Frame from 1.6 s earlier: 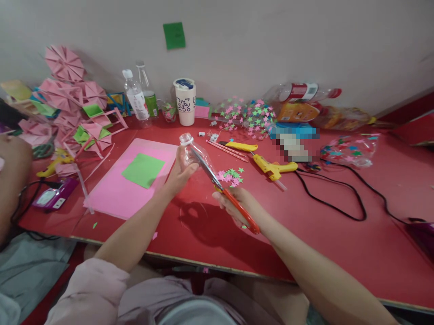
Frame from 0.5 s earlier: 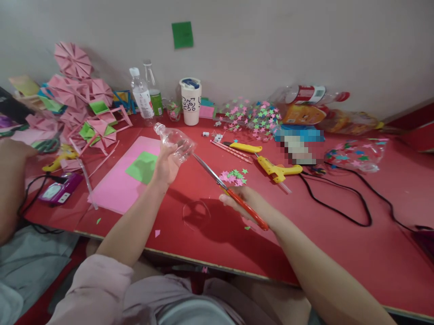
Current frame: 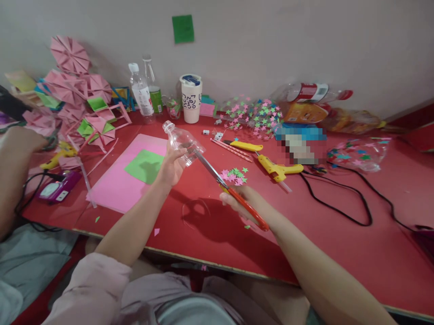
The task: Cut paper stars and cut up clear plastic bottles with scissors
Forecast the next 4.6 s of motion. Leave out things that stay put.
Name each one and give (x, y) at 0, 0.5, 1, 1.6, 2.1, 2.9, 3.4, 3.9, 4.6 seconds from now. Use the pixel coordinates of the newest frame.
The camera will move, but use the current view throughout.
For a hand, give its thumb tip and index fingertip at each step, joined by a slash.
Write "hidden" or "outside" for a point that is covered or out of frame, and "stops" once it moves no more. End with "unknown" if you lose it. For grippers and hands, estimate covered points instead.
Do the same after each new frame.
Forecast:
clear plastic bottle top: (182, 144) (183, 144) (182, 143) (185, 145) (188, 147) (193, 149) (192, 149) (194, 150) (197, 152)
left hand: (185, 148)/(181, 131) (186, 150)/(182, 132) (185, 149)/(180, 131) (191, 154)/(183, 131) (183, 141)/(187, 136) (191, 148)/(191, 138) (190, 148)/(186, 135) unknown
right hand: (214, 195)/(228, 205) (214, 192)/(229, 205) (212, 195)/(229, 206) (211, 193)/(228, 205) (214, 191)/(227, 205) (215, 189)/(226, 204) (212, 189)/(229, 202) (214, 189)/(228, 203) (215, 185)/(227, 202)

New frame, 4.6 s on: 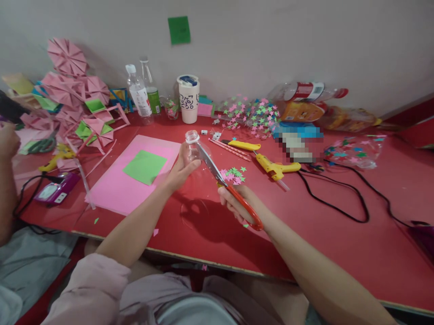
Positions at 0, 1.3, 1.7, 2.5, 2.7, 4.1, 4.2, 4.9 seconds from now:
clear plastic bottle top: (195, 152) (173, 142) (178, 144) (180, 145) (179, 145) (179, 143) (178, 143) (182, 145)
left hand: (200, 159)/(197, 143) (161, 134)/(176, 132) (175, 141)/(178, 136) (177, 145)/(180, 136) (177, 144)/(179, 136) (171, 137)/(180, 134) (168, 135)/(179, 135) (174, 137)/(182, 137)
right hand: (214, 185)/(225, 202) (211, 198)/(235, 201) (210, 198)/(231, 203) (209, 195)/(222, 206) stops

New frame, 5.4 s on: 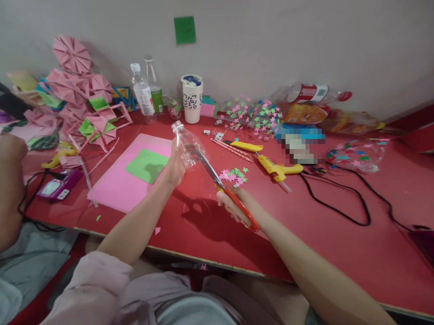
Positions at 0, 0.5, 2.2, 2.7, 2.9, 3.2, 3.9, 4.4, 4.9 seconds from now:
clear plastic bottle top: (188, 145) (187, 145) (193, 148) (192, 147) (196, 150) (195, 150) (197, 151) (191, 147) (177, 142)
left hand: (182, 139)/(187, 137) (181, 139)/(187, 136) (190, 149)/(186, 136) (189, 148)/(184, 135) (196, 154)/(193, 139) (196, 154)/(190, 138) (198, 156)/(195, 140) (188, 146)/(186, 138) (167, 135)/(176, 134)
right hand: (213, 191)/(223, 205) (212, 191)/(224, 205) (212, 187)/(221, 203) (212, 188)/(225, 203) (216, 185)/(224, 202) (215, 185)/(225, 203) (214, 185)/(228, 202) (213, 186)/(221, 203) (213, 198)/(234, 204)

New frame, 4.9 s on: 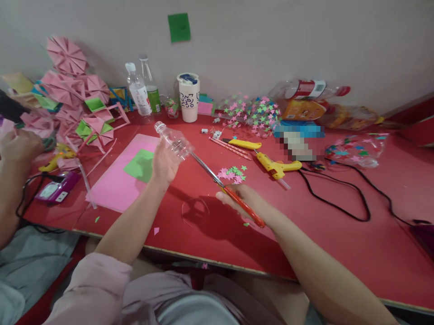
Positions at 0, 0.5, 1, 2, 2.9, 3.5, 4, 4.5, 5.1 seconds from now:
clear plastic bottle top: (174, 142) (176, 144) (178, 142) (182, 145) (182, 145) (182, 145) (185, 145) (189, 148) (191, 148)
left hand: (164, 135)/(174, 134) (174, 146)/(175, 134) (176, 143)/(177, 138) (181, 146)/(181, 139) (184, 148)/(181, 137) (186, 150)/(180, 134) (189, 151)/(184, 135) (194, 155)/(188, 136) (197, 158)/(189, 140)
right hand: (211, 197)/(232, 202) (209, 196)/(232, 201) (208, 195)/(224, 205) (209, 195)/(224, 205) (210, 193)/(223, 205) (210, 193)/(223, 205) (208, 193)/(225, 204) (210, 190)/(222, 204) (211, 186)/(222, 203)

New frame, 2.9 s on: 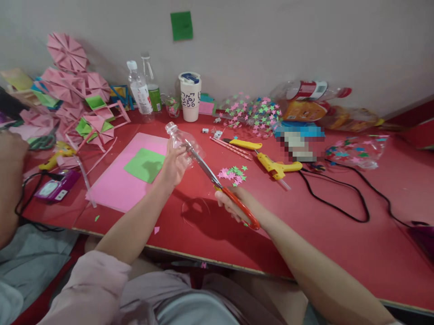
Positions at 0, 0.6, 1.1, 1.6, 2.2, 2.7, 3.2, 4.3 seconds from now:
clear plastic bottle top: (183, 144) (183, 144) (186, 145) (190, 147) (192, 148) (191, 147) (194, 149) (186, 147)
left hand: (185, 147)/(182, 137) (187, 149)/(181, 133) (190, 150)/(185, 134) (195, 155)/(189, 136) (198, 158)/(190, 139) (197, 158)/(189, 139) (201, 160)/(193, 143) (189, 147)/(185, 138)

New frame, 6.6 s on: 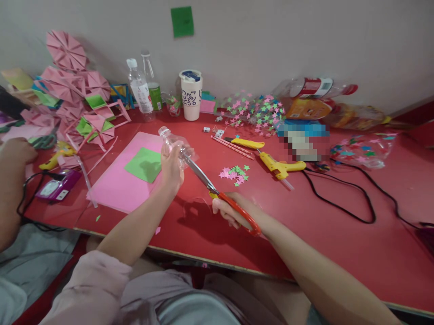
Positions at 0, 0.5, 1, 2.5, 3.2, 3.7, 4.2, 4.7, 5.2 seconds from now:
clear plastic bottle top: (176, 147) (174, 146) (173, 146) (179, 146) (184, 147) (186, 147) (187, 146) (189, 147) (192, 149)
left hand: (182, 141)/(179, 141) (180, 141)/(176, 139) (180, 140)/(175, 139) (186, 141)/(178, 140) (191, 145)/(183, 141) (194, 148)/(186, 140) (196, 151)/(186, 140) (197, 154)/(188, 143) (199, 157)/(191, 145)
right hand: (208, 200)/(218, 212) (207, 197)/(217, 212) (206, 195)/(220, 212) (207, 194)/(221, 210) (207, 193)/(221, 209) (209, 193)/(223, 208) stops

